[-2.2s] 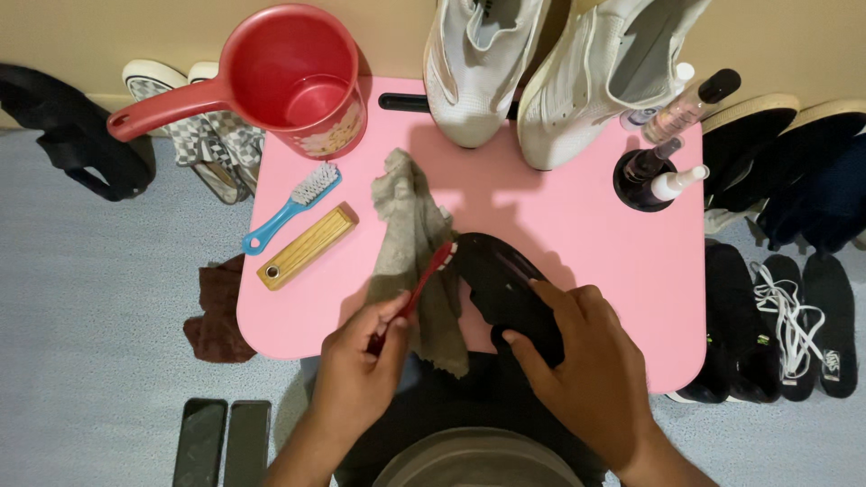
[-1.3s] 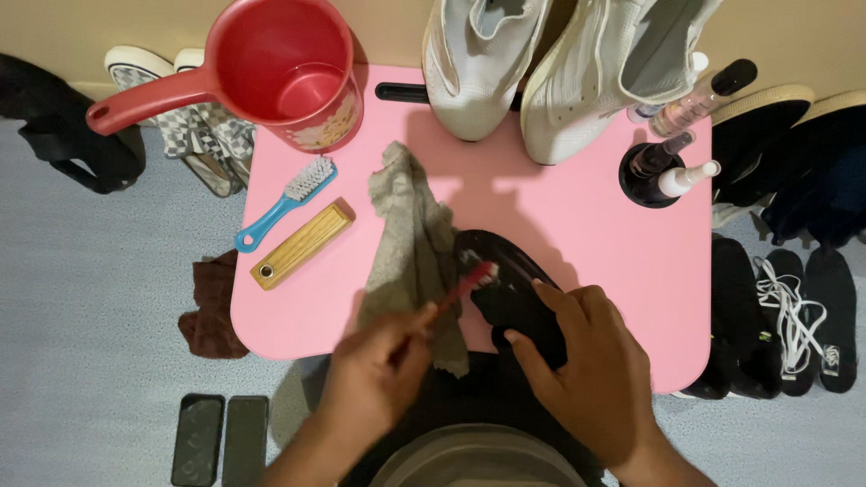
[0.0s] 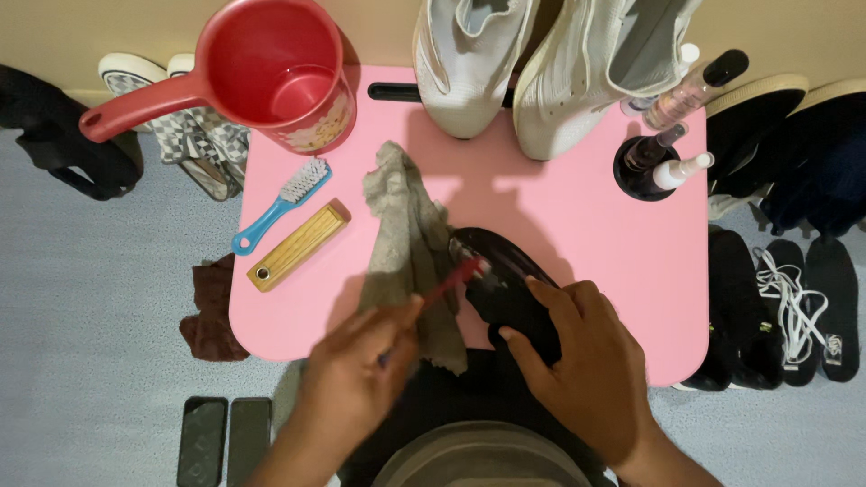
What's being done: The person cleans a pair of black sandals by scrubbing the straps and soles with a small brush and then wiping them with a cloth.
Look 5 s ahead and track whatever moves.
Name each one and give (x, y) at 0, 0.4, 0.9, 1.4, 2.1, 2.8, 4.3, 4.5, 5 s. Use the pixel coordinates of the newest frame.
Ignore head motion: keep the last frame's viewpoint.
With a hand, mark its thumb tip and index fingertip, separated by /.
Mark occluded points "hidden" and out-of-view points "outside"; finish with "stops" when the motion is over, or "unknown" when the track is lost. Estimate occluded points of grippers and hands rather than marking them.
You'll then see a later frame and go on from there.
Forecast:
red toothbrush: (428, 302) (439, 308) (422, 286) (454, 298) (453, 292) (449, 287) (456, 300) (430, 278) (424, 269)
black sandal: (533, 322) (534, 322) (541, 317) (547, 311) (546, 304) (547, 304) (536, 312) (534, 313) (529, 314)
left hand: (406, 335)/(420, 304) (421, 344)/(433, 309) (413, 318)/(421, 287) (441, 322)/(450, 295) (441, 309)/(454, 298) (437, 304)/(450, 287) (432, 330)/(448, 300) (421, 321)/(433, 285) (409, 311)/(429, 270)
right hand: (508, 331)/(534, 284) (510, 330)/(535, 284) (521, 324)/(542, 275) (532, 317)/(547, 273) (533, 307)/(551, 270) (534, 307)/(552, 269) (523, 313)/(543, 276) (519, 316)/(543, 277) (511, 319)/(539, 278)

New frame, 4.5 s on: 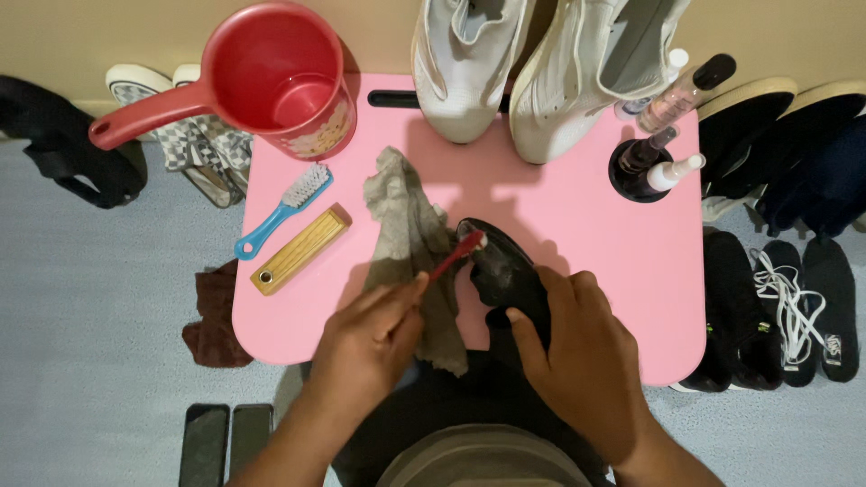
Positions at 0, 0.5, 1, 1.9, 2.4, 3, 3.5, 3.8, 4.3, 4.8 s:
red toothbrush: (428, 280) (421, 271) (448, 288) (422, 272) (419, 267) (427, 275) (433, 283) (442, 287) (429, 276) (450, 300)
left hand: (420, 322)/(431, 286) (407, 312)/(426, 272) (423, 323)/(443, 281) (404, 285)/(420, 262) (407, 281)/(421, 259) (418, 292)/(433, 272) (422, 300)/(435, 280) (425, 307)/(437, 285) (423, 300)/(434, 281) (431, 320)/(445, 298)

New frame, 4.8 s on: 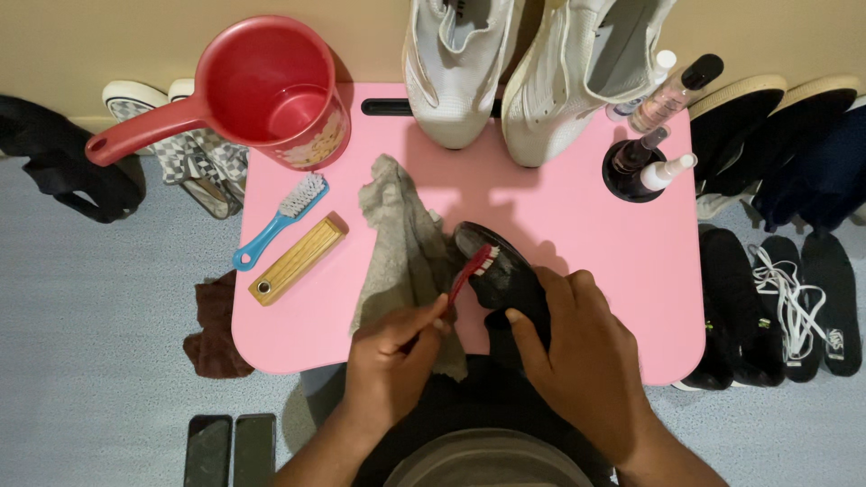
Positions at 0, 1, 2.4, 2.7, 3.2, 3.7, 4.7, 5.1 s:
red toothbrush: (448, 302) (457, 313) (426, 290) (399, 266) (411, 265) (416, 272) (426, 275) (425, 269)
left hand: (429, 322)/(443, 300) (434, 330)/(451, 310) (405, 328)/(426, 289) (394, 304)/(409, 266) (398, 283)/(410, 261) (401, 291)/(415, 267) (416, 295)/(429, 275) (409, 294)/(423, 263)
right hand: (514, 316)/(535, 279) (514, 315)/(536, 277) (497, 323)/(525, 277) (500, 322)/(527, 277) (505, 320)/(530, 275) (509, 316)/(533, 275) stops

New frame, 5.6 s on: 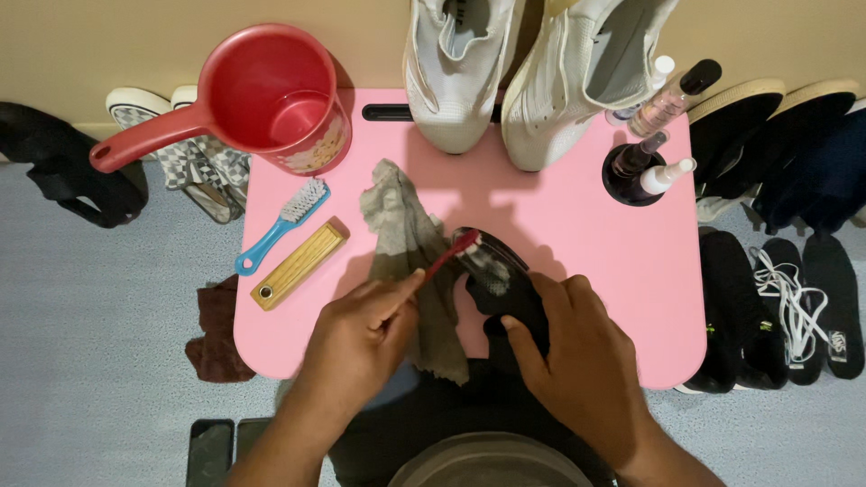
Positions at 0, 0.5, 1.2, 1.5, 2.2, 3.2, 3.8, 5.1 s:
red toothbrush: (425, 275) (446, 301) (425, 286) (433, 294) (433, 290) (368, 292) (299, 308) (296, 315)
black sandal: (529, 319) (529, 322) (530, 320) (532, 319) (537, 316) (537, 315) (560, 324) (559, 335)
grey cloth: (409, 264) (409, 264) (409, 264) (409, 264) (409, 264) (409, 264) (409, 264) (449, 253)
left hand: (415, 315)/(428, 282) (422, 333)/(438, 297) (421, 326)/(427, 293) (422, 329)/(432, 299) (430, 322)/(434, 295) (359, 315)/(365, 283) (292, 324)/(292, 305) (475, 274)/(491, 247)
right hand: (511, 323)/(533, 284) (510, 325)/(533, 283) (513, 323)/(536, 282) (514, 323)/(535, 282) (522, 319)/(538, 278) (523, 319)/(538, 279) (551, 337)/(569, 291) (543, 337)/(564, 292)

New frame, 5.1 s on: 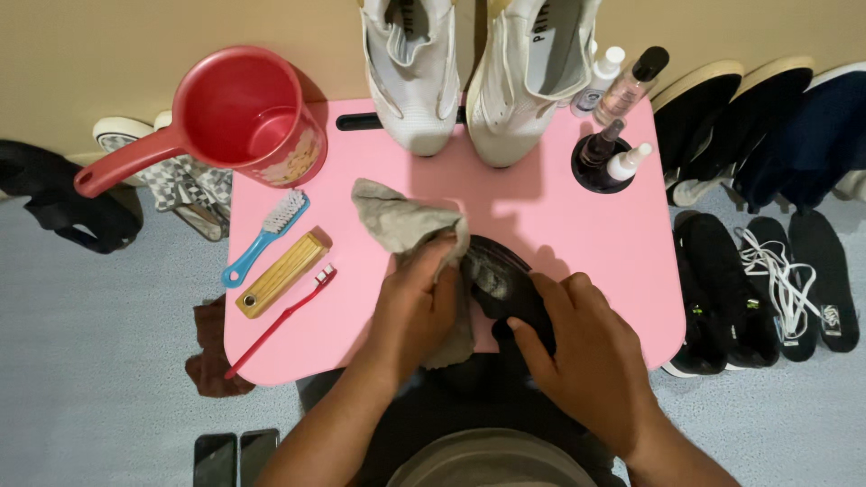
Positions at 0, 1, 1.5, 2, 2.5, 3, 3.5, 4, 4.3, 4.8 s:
black sandal: (532, 322) (533, 326) (532, 324) (530, 326) (525, 323) (534, 322) (534, 320) (545, 318) (545, 330) (552, 315)
grey cloth: (422, 250) (430, 277) (456, 260) (454, 258) (446, 276) (448, 275) (459, 263) (432, 267) (413, 269) (400, 248)
left hand: (446, 268)/(459, 241) (409, 295)/(411, 264) (486, 323)/(505, 291) (477, 329)/(509, 292) (440, 270)/(465, 247) (444, 276)/(447, 233) (475, 297)/(491, 266) (405, 275)/(407, 247) (378, 291)/(356, 250) (422, 330)/(413, 306)
right hand: (516, 325)/(535, 281) (516, 328)/(534, 281) (515, 332)/(531, 279) (518, 328)/(533, 277) (512, 328)/(529, 280) (518, 324)/(533, 276) (521, 324)/(534, 273) (527, 322)/(538, 274) (547, 296)/(534, 269) (536, 261)/(525, 263)

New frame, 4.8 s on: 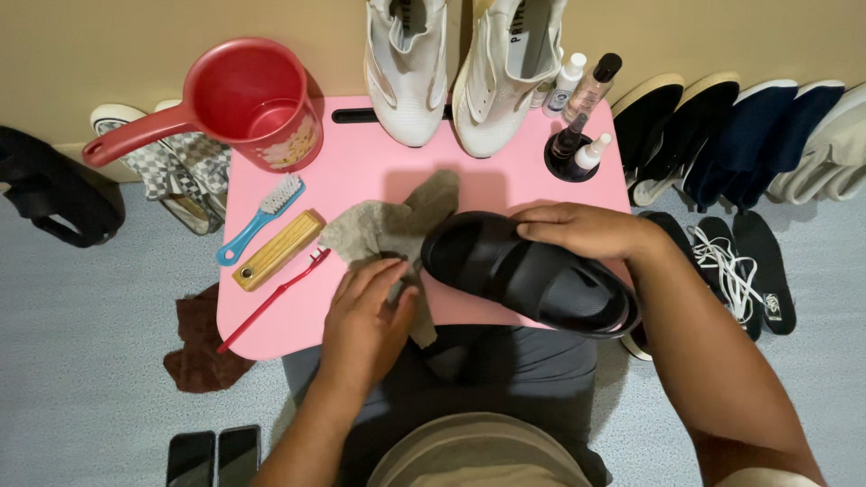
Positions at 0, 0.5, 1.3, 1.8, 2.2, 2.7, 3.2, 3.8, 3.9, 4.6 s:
red toothbrush: (273, 298) (273, 298) (281, 291) (288, 303) (291, 291) (221, 109) (216, 122) (210, 137) (208, 145) (378, 303)
black sandal: (532, 273) (516, 263) (527, 258) (524, 265) (505, 269) (505, 248) (507, 246) (509, 254) (507, 254) (499, 274)
left hand: (416, 288)/(407, 265) (414, 292)/(408, 260) (291, 311)/(283, 283) (278, 310)/(273, 290) (266, 301)/(280, 270) (163, 121)/(179, 129) (221, 92)/(231, 100) (168, 138)/(175, 159) (174, 152)/(178, 171) (353, 309)/(365, 297)
right hand: (517, 222)/(507, 231) (501, 274)/(492, 240) (496, 293)/(468, 270) (497, 306)/(475, 258) (500, 295)/(462, 243) (508, 265)/(468, 220) (492, 273)/(470, 215) (492, 287)/(466, 226) (490, 290)/(465, 228) (472, 312)/(459, 251)

